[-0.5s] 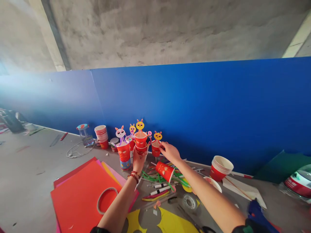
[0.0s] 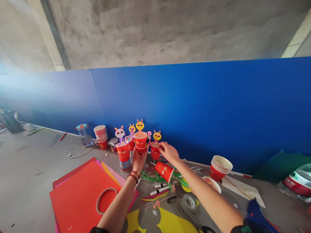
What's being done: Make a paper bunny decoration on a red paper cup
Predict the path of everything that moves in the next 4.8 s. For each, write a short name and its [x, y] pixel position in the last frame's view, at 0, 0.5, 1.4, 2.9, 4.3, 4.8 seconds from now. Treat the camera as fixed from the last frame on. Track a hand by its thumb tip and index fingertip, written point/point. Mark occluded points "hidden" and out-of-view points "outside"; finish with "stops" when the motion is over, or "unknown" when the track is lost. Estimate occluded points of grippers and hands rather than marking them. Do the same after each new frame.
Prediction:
right hand: [158, 149]/[159, 146] [157, 148]/[158, 146] [157, 148]/[158, 146] [160, 149]/[159, 144] [171, 166]/[170, 163] [172, 178]/[171, 167]

